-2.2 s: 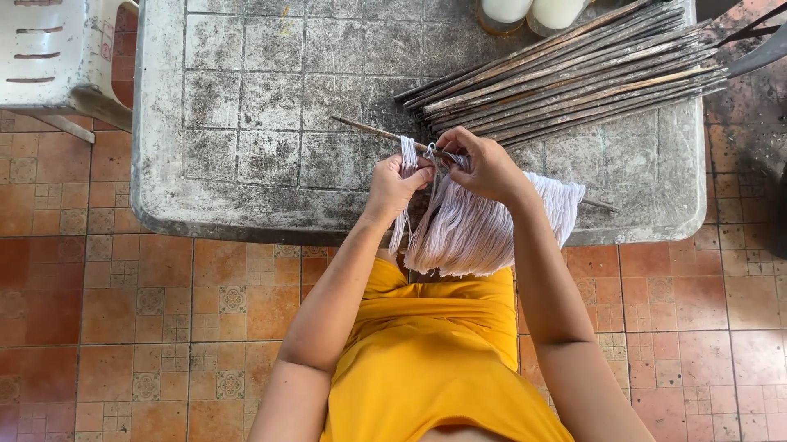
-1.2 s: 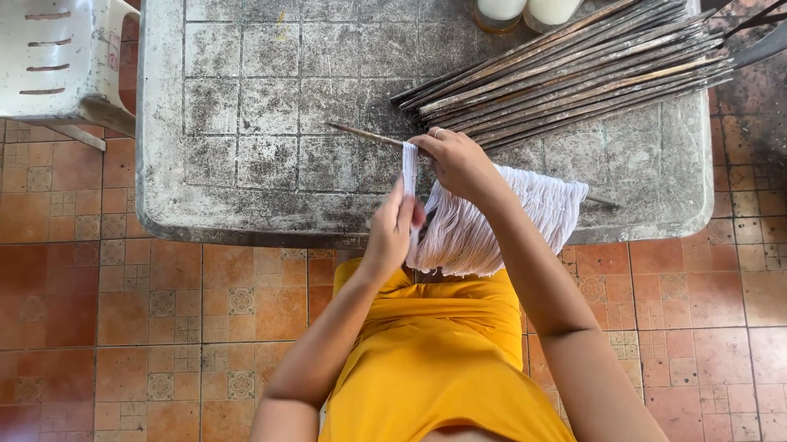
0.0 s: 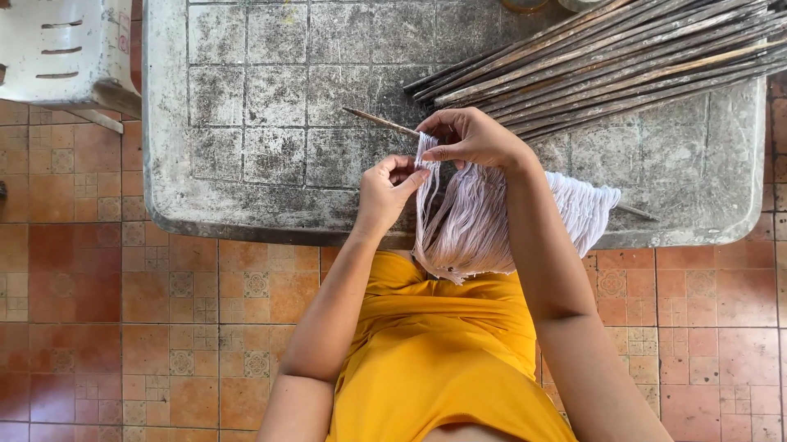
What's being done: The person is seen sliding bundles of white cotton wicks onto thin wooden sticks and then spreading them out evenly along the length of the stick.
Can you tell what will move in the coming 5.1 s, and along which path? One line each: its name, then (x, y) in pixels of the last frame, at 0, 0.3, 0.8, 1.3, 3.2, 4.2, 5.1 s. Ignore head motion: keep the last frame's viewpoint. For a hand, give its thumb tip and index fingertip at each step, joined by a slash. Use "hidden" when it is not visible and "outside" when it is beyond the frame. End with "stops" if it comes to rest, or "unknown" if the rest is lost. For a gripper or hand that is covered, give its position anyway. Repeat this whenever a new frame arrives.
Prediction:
left hand: (424, 173)/(417, 164) (415, 163)/(417, 159) (417, 169)/(408, 166) (416, 164)/(402, 164) (427, 173)/(415, 167) (436, 175)/(425, 178) (450, 182)/(438, 186)

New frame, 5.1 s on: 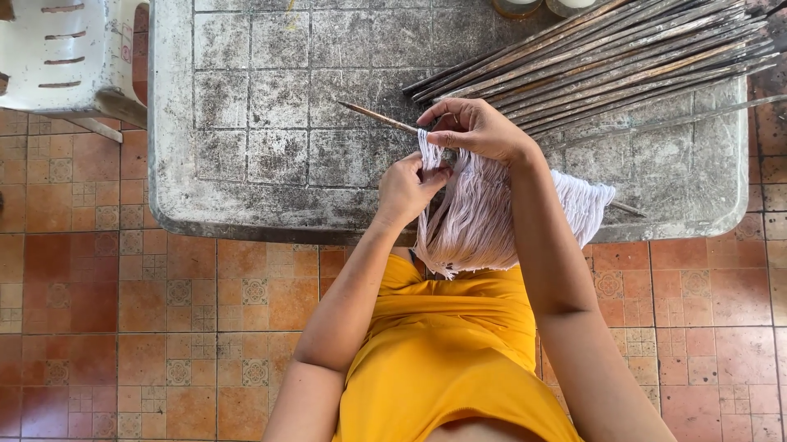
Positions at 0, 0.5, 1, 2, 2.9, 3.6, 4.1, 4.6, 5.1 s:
left hand: (450, 175)/(438, 181) (453, 176)/(443, 178) (420, 157)/(421, 158) (426, 158)/(421, 147) (433, 174)/(414, 147) (410, 164)/(410, 159) (418, 159)/(404, 159) (423, 160)/(414, 154) (428, 162)/(416, 156)
right hand: (424, 140)/(418, 121) (429, 152)/(421, 123) (446, 167)/(428, 136) (453, 162)/(446, 141) (415, 153)/(416, 131) (420, 151)/(415, 128) (420, 151)/(417, 128) (421, 148)/(419, 125) (421, 147)/(422, 124)

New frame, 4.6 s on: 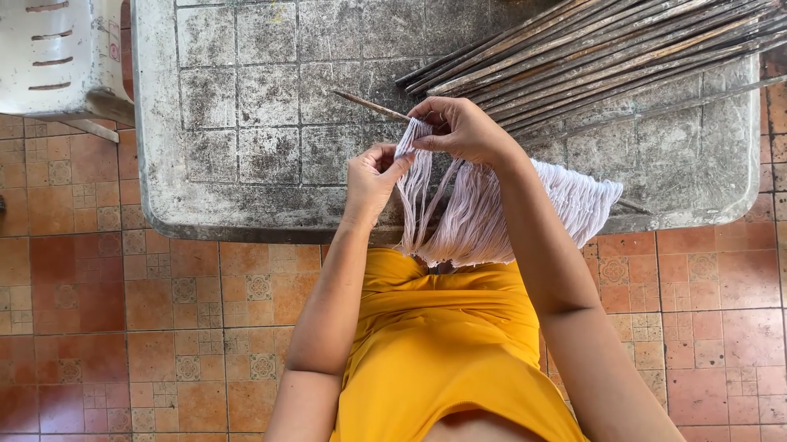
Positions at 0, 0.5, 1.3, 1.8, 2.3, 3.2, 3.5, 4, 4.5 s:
small bundle of white cotton wicks: (412, 182) (412, 183) (407, 183) (408, 185) (409, 186) (408, 190) (407, 191) (406, 193) (398, 192)
left hand: (416, 157)/(406, 151) (421, 159)/(409, 153) (417, 154)/(401, 154) (424, 162)/(413, 155) (425, 159)/(417, 158) (429, 166)/(425, 164) (435, 167)/(426, 160) (441, 165)/(427, 168) (400, 155)/(400, 157)
right hand: (413, 145)/(411, 120) (414, 144)/(414, 120) (418, 148)/(421, 121) (420, 151)/(420, 126) (419, 150)/(418, 127) (417, 151)/(414, 131) (422, 154)/(416, 136) (420, 159)/(414, 137) (413, 154)/(405, 129)

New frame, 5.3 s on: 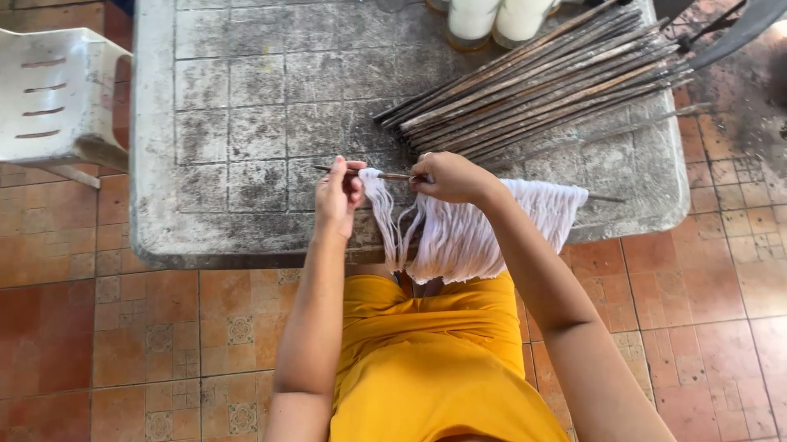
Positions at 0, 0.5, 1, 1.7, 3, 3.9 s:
thin pointed wooden stick: (470, 183) (475, 181) (487, 183) (476, 183) (479, 182) (469, 183)
small bundle of white cotton wicks: (385, 215) (384, 215) (389, 220) (396, 217) (397, 198) (389, 218)
long dark wooden stick: (593, 138) (593, 138) (593, 138) (593, 138) hidden (270, 248)
left hand: (339, 159)/(362, 166) (344, 161)/(366, 168) (356, 166)/(380, 171) (401, 205)/(411, 211) (587, 75)/(609, 31) (284, 252)/(294, 241)
right hand: (416, 190)/(416, 186) (596, 208)/(596, 189) (488, 197)/(477, 156) (419, 181)/(397, 168) (415, 182)/(415, 179) (411, 180)/(403, 172)

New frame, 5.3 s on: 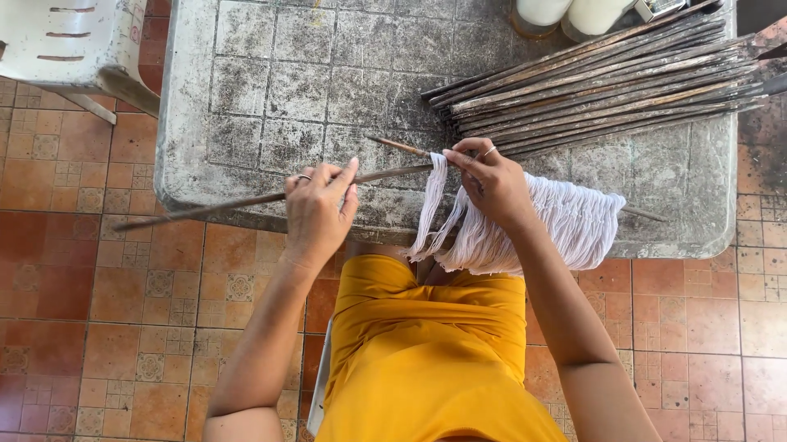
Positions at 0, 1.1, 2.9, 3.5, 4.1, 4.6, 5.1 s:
thin pointed wooden stick: (516, 179) (520, 197) (463, 188) (521, 194) (551, 187) (524, 166) (525, 164)
large bundle of white cotton wicks: (535, 223) (514, 230) (468, 224) (523, 227) (517, 238) (508, 219) (506, 214)
small bundle of white cotton wicks: (430, 204) (350, 196) (268, 105) (275, 101) stops
long dark wooden stick: (280, 196) (289, 213) (298, 176) (306, 149) stops
left hand: (351, 185)/(357, 167) (372, 176)/(379, 149) (313, 178)/(326, 167) (447, 175)/(453, 165) (482, 182)/(486, 172) (450, 158)/(445, 150) (475, 182)/(465, 173)
right hand: (462, 167)/(448, 158) (423, 186)/(426, 148) (549, 435)/outside (644, 242)/(644, 237) (608, 204)/(599, 193) (469, 167)/(469, 160) (481, 175)/(474, 152)

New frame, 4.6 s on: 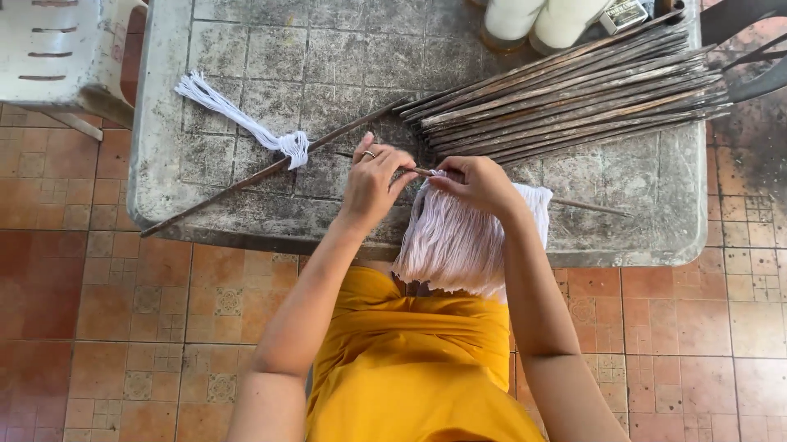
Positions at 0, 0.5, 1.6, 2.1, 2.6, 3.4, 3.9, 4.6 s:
left hand: (418, 173)/(412, 166) (444, 198)/(434, 188) (428, 195)/(427, 191) (395, 251)/(411, 262) (405, 195)/(389, 171) (403, 201)/(383, 170) (402, 199)/(390, 179) (397, 190)/(396, 185)
right hand: (434, 183)/(435, 176) (445, 192)/(438, 169) (440, 190)/(428, 166) (426, 181)/(423, 172) (393, 180)/(395, 166) (397, 180)/(397, 165) (399, 176)/(396, 157) (395, 177)/(394, 153)

